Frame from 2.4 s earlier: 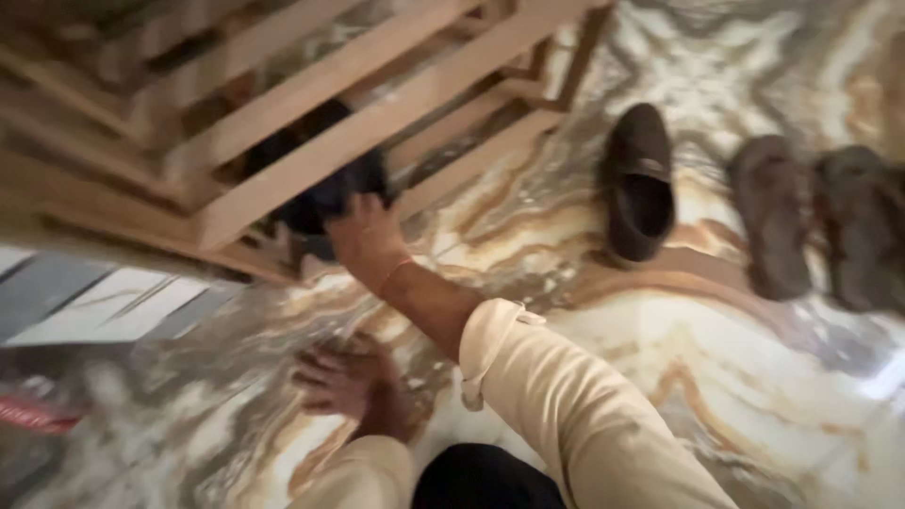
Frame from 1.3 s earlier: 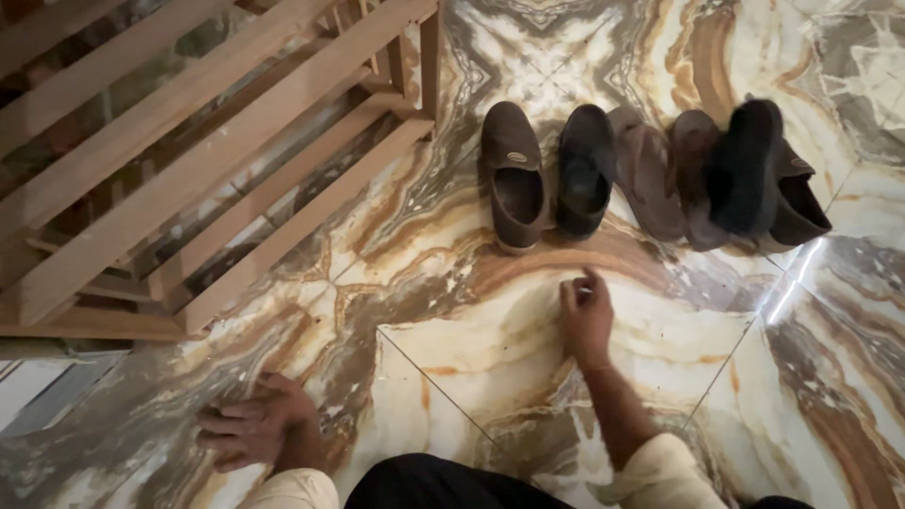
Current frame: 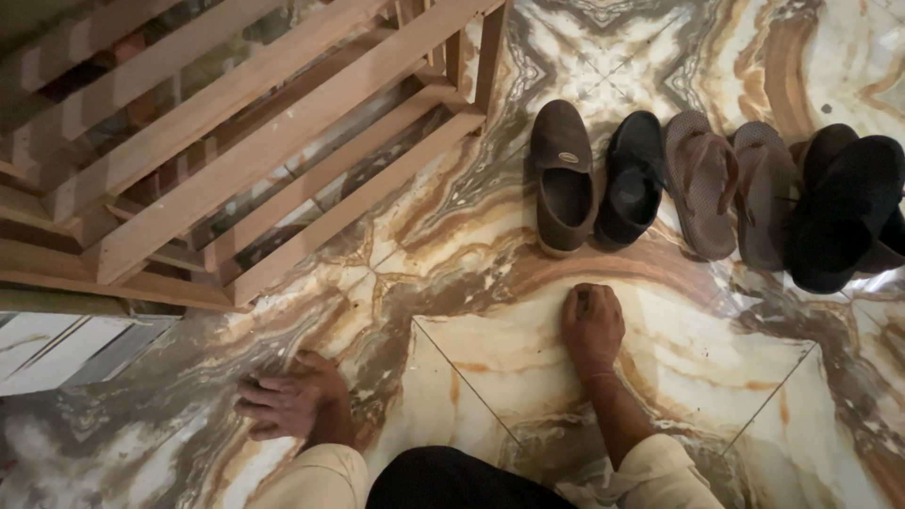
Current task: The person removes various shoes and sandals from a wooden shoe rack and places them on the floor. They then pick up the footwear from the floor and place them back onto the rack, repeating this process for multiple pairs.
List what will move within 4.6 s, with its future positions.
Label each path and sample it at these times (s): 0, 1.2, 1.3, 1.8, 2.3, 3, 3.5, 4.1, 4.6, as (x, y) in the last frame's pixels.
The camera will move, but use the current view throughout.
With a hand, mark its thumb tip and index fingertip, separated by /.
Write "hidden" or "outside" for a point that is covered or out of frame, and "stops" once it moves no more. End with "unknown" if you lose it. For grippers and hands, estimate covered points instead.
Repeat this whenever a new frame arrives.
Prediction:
brown slip-on loafer: (561, 175) (496, 194) (415, 220) (268, 190) (279, 191) stops
brown slip-on loafer: (865, 212) (865, 212) (865, 212) (865, 212) (865, 212) (886, 242) (648, 298) (279, 384) (301, 339)
left hand: (301, 355)/(248, 372) (298, 368)/(243, 390) (296, 369)/(240, 390) (302, 368)/(247, 391) (299, 358)/(247, 376) (288, 361)/(243, 384) (304, 359)/(247, 380) (314, 383)/(250, 396) (302, 374)/(242, 396)
right hand: (575, 293)/(579, 293) (490, 284)/(509, 279) (432, 312)/(454, 303) (281, 255)/(294, 235) (573, 244)/(585, 217) (882, 286)/(899, 285) (876, 317)/(891, 312) (392, 387)/(407, 369) (385, 382)/(396, 364)

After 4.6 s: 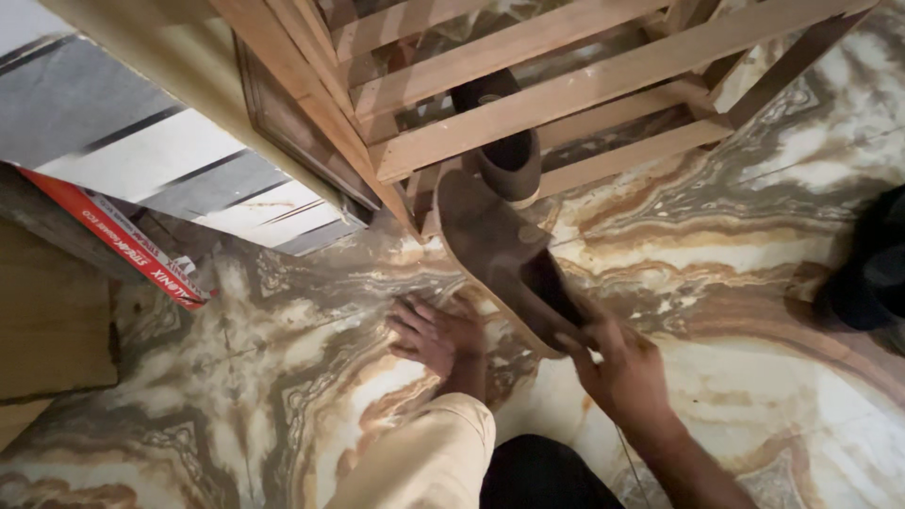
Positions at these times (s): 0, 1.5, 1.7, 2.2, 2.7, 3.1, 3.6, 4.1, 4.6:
brown slip-on loafer: (512, 266) (450, 160) stops
brown flip-flop: outside outside outside outside (752, 254) (585, 101) (600, 129) stops
left hand: (461, 299)/(407, 295) (467, 281)/(416, 281) (468, 281)/(416, 279) (465, 292)/(412, 288) (467, 299)/(414, 295) (467, 298)/(416, 294) stops
right hand: (563, 337)/(582, 326) outside outside outside (766, 255)/(761, 231) (582, 116)/(588, 102) (637, 180)/(643, 159) outside outside

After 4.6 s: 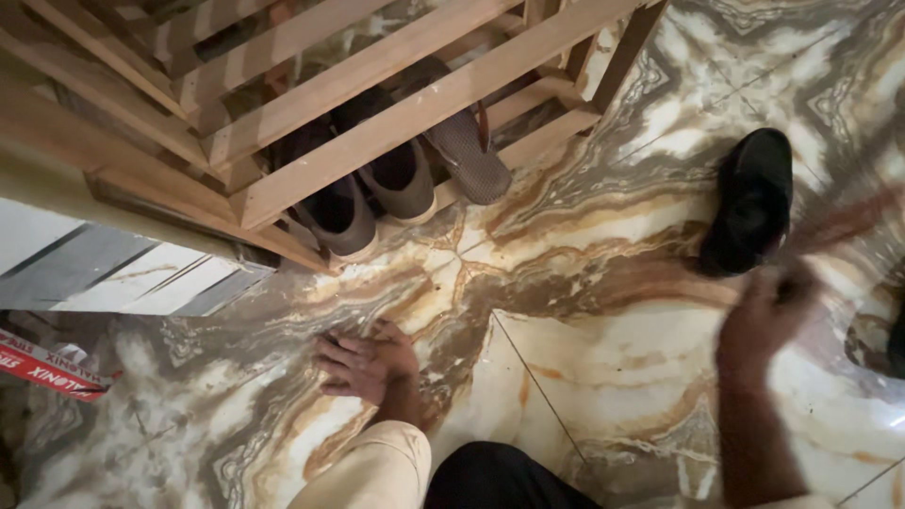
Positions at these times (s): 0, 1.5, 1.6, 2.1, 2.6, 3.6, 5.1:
black lace-up sneaker: (749, 201) (761, 208) (750, 214) (566, 132) (335, 41) (344, 56) (344, 56)
black lace-up sneaker: outside outside hidden hidden hidden outside (203, 113)
brown flip-flop: (848, 205) (537, 121) stops
left hand: (381, 321)/(326, 329) (383, 324)/(329, 330) (380, 326)/(326, 332) (377, 332)/(324, 340) (376, 332)/(322, 341) (381, 324)/(330, 335) (376, 338)/(321, 350)
right hand: (760, 270)/(782, 260) (713, 262)/(745, 263) (704, 265)/(731, 270) (562, 279)/(593, 246) (345, 115)/(367, 79) (896, 358)/outside (213, 210)/(248, 136)

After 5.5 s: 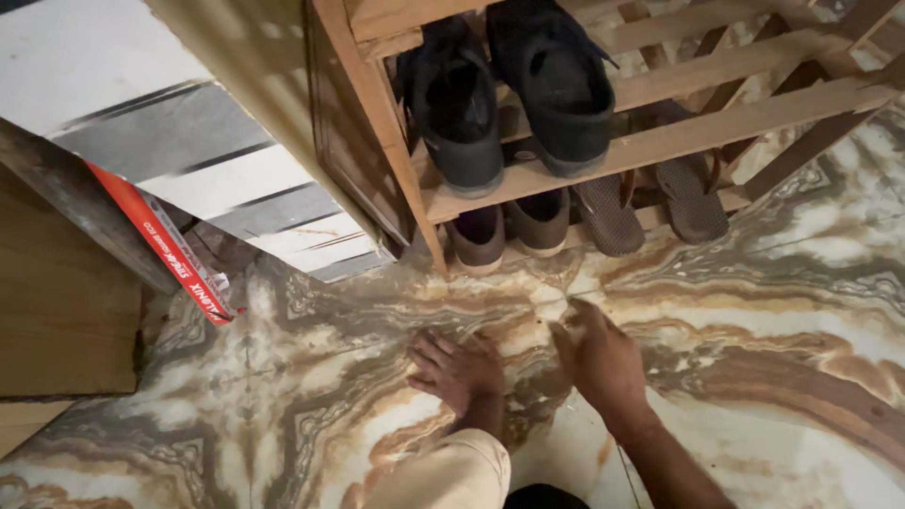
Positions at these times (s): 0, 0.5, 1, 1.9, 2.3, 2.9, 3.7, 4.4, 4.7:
brown flip-flop: (608, 205) (608, 205) (608, 205) (608, 205) (608, 205) (608, 205) (812, 319) outside outside
brown flip-flop: (687, 184) (687, 184) (687, 184) (687, 184) (687, 184) (700, 192) (849, 349) outside outside
right hand: (552, 328)/(574, 300) (587, 354)/(595, 352) (585, 351)/(592, 350) (590, 356)/(598, 353) (591, 355)/(596, 352) (644, 202)/(652, 187) (892, 319)/(901, 330) (504, 283)/(501, 216) (502, 276)/(513, 250)

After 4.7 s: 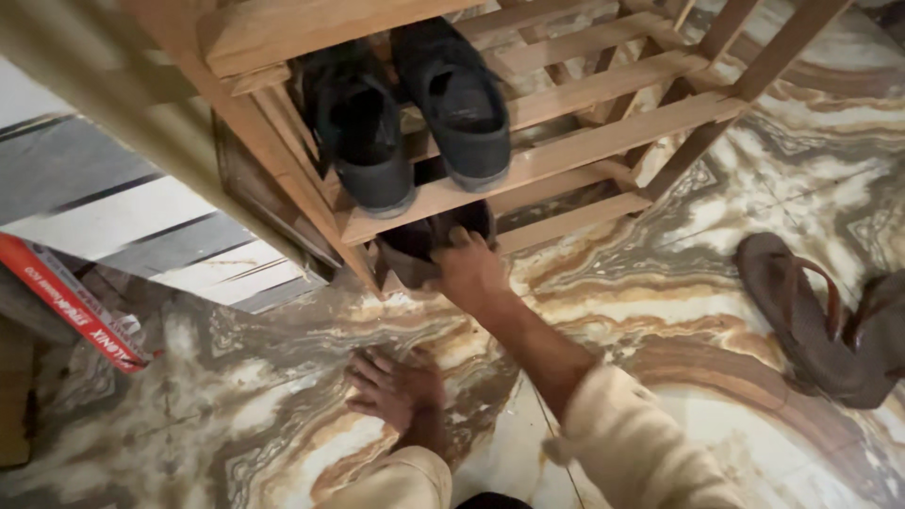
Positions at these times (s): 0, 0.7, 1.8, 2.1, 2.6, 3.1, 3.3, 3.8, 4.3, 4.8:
brown slip-on loafer: (464, 226) (836, 276) outside outside stops
brown slip-on loafer: (410, 247) (772, 313) (708, 276) stops
black lace-up sneaker: (454, 103) (454, 103) (443, 83) (497, 132) (831, 294) (782, 308) stops
black lace-up sneaker: (355, 127) (355, 127) (353, 119) (402, 149) (841, 213) (759, 242) stops
right hand: (428, 289)/(436, 262) (838, 375)/(849, 365) (377, 212)/(389, 145) (476, 295)/(498, 241) (826, 353)/(884, 337) (665, 408)/(675, 400) (665, 408)/(672, 405) (668, 409)/(672, 409) (666, 407)/(669, 408) (664, 377)/(703, 358)

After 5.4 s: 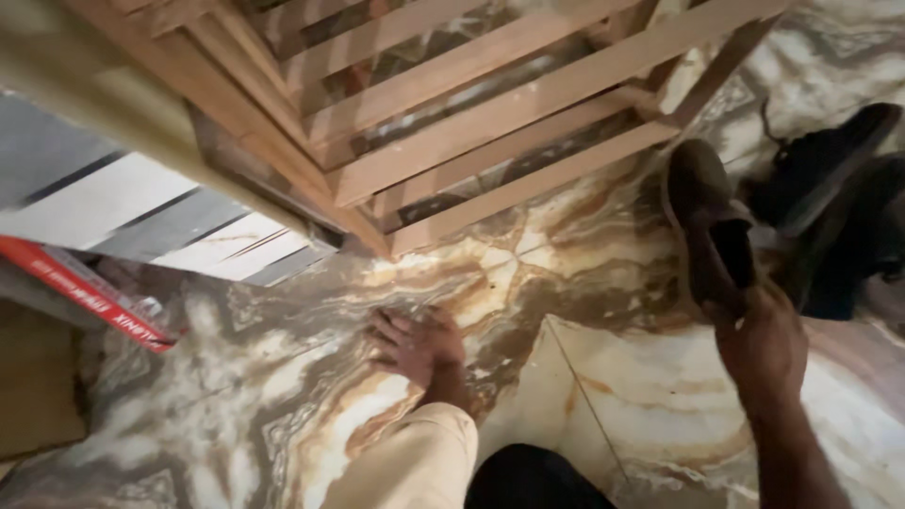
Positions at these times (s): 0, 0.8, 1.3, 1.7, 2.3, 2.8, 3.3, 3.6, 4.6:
brown slip-on loafer: outside outside outside outside outside outside (850, 319) (476, 309) (400, 178)
brown slip-on loafer: (710, 230) (451, 137) (454, 141) (459, 138) (469, 143) stops
right hand: (705, 306)/(727, 301) (472, 200)/(479, 194) (472, 196)/(477, 186) (467, 194)/(473, 183) (896, 220)/outside outside (802, 346)/(800, 336) (580, 384)/(571, 370) (415, 242)/(409, 230)

